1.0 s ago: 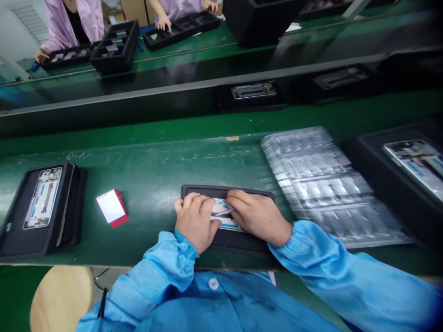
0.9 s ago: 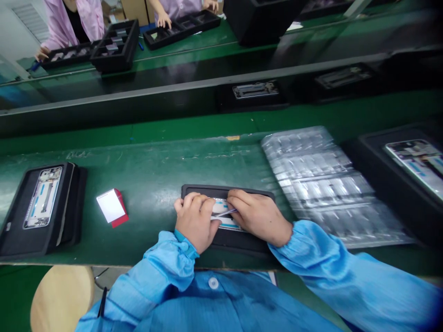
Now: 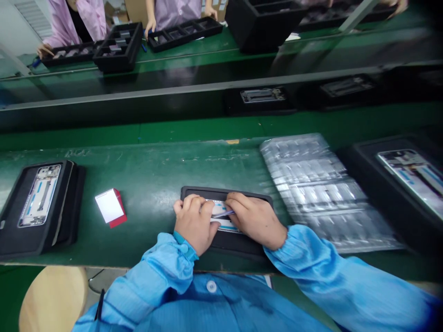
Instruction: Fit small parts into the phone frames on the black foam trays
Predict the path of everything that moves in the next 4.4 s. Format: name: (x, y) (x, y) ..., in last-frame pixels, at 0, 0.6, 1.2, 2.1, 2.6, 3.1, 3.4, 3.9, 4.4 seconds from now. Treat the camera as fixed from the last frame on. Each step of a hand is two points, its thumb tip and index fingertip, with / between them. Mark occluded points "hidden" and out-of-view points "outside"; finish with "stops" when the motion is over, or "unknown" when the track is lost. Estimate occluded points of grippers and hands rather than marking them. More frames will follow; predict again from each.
black foam tray with phone frame: (226, 221) (225, 221) (231, 229) (236, 221) (234, 220) (233, 220) (233, 221) (235, 223) (237, 229)
purple plastic pry tool: (224, 213) (223, 213) (224, 211) (257, 205) (257, 206) (246, 210) (251, 207) (252, 208) (277, 218)
left hand: (216, 222)/(214, 204) (216, 222)/(214, 204) (216, 221)/(213, 206) (216, 221)/(214, 206) (217, 221)/(214, 207) (216, 220)/(213, 208) (216, 221)/(213, 208) (215, 220)/(212, 208) (189, 213)/(193, 209)
right hand: (230, 207)/(225, 204) (231, 208)/(225, 204) (242, 213)/(226, 202) (238, 203)/(235, 206) (238, 205)/(234, 206) (232, 208)/(228, 207) (235, 205)/(231, 206) (236, 207)/(232, 206) (252, 214)/(249, 215)

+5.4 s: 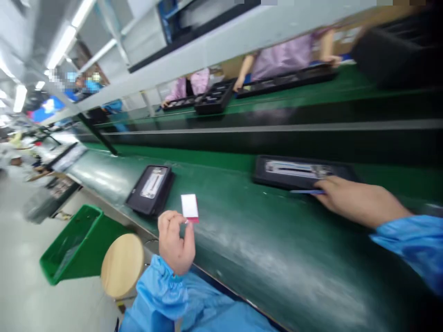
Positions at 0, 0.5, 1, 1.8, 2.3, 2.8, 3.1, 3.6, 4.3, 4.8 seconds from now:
black foam tray with phone frame: (301, 173) (394, 154) stops
black foam tray with phone frame: (150, 187) (197, 207) (280, 241) (336, 296) (338, 297) (343, 299) (342, 300) (336, 292) (336, 292) (344, 300)
purple plastic pry tool: (308, 192) outside outside outside outside outside outside (430, 310) outside (360, 310)
small thin cable part: hidden hidden hidden hidden hidden hidden outside (353, 288) (363, 321) (345, 286)
right hand: (309, 190)/(315, 191) outside outside outside outside outside outside (370, 293)/(374, 278) outside/(365, 330) (382, 309)/(363, 294)

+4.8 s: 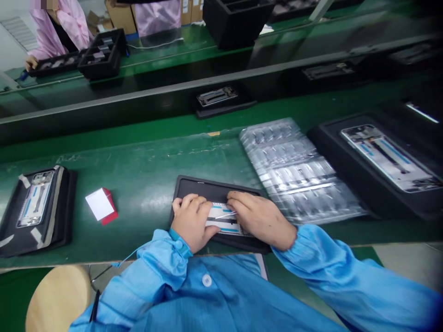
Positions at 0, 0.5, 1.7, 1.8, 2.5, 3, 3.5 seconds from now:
purple plastic pry tool: (227, 215) (227, 216) (260, 209) (260, 208) (258, 207) (254, 208) (254, 254)
left hand: (218, 228)/(213, 205) (217, 229)/(214, 206) (217, 229)/(212, 207) (217, 229)/(212, 207) (218, 229)/(212, 209) (218, 229)/(212, 209) (190, 214)/(188, 207)
right hand: (234, 208)/(227, 204) (232, 208)/(225, 205) (241, 207)/(237, 208) (241, 206)/(236, 209) (240, 205)/(237, 207) (237, 208)/(234, 209) (247, 237)/(233, 227)

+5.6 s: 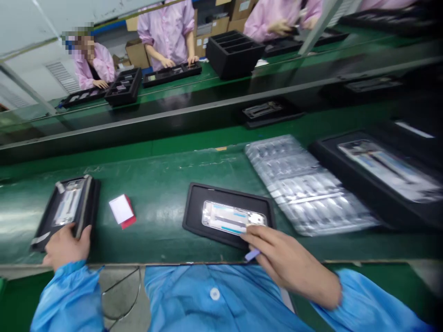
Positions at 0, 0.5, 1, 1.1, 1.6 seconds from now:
black foam tray with phone frame: (228, 218) (198, 155) (196, 123) stops
taped black foam tray with phone frame: (66, 211) (71, 211) (166, 209) (199, 209) (233, 223)
purple plastic pry tool: (253, 254) (200, 167) (275, 100) (336, 93) (282, 147)
left hand: (89, 223)/(76, 223) (71, 233)/(68, 231) (150, 248)/(155, 243) (174, 240)/(182, 239) (201, 243)/(207, 244)
right hand: (256, 249)/(244, 236) (204, 165)/(207, 165) (271, 107)/(272, 105) (316, 110)/(315, 109) (279, 155)/(287, 153)

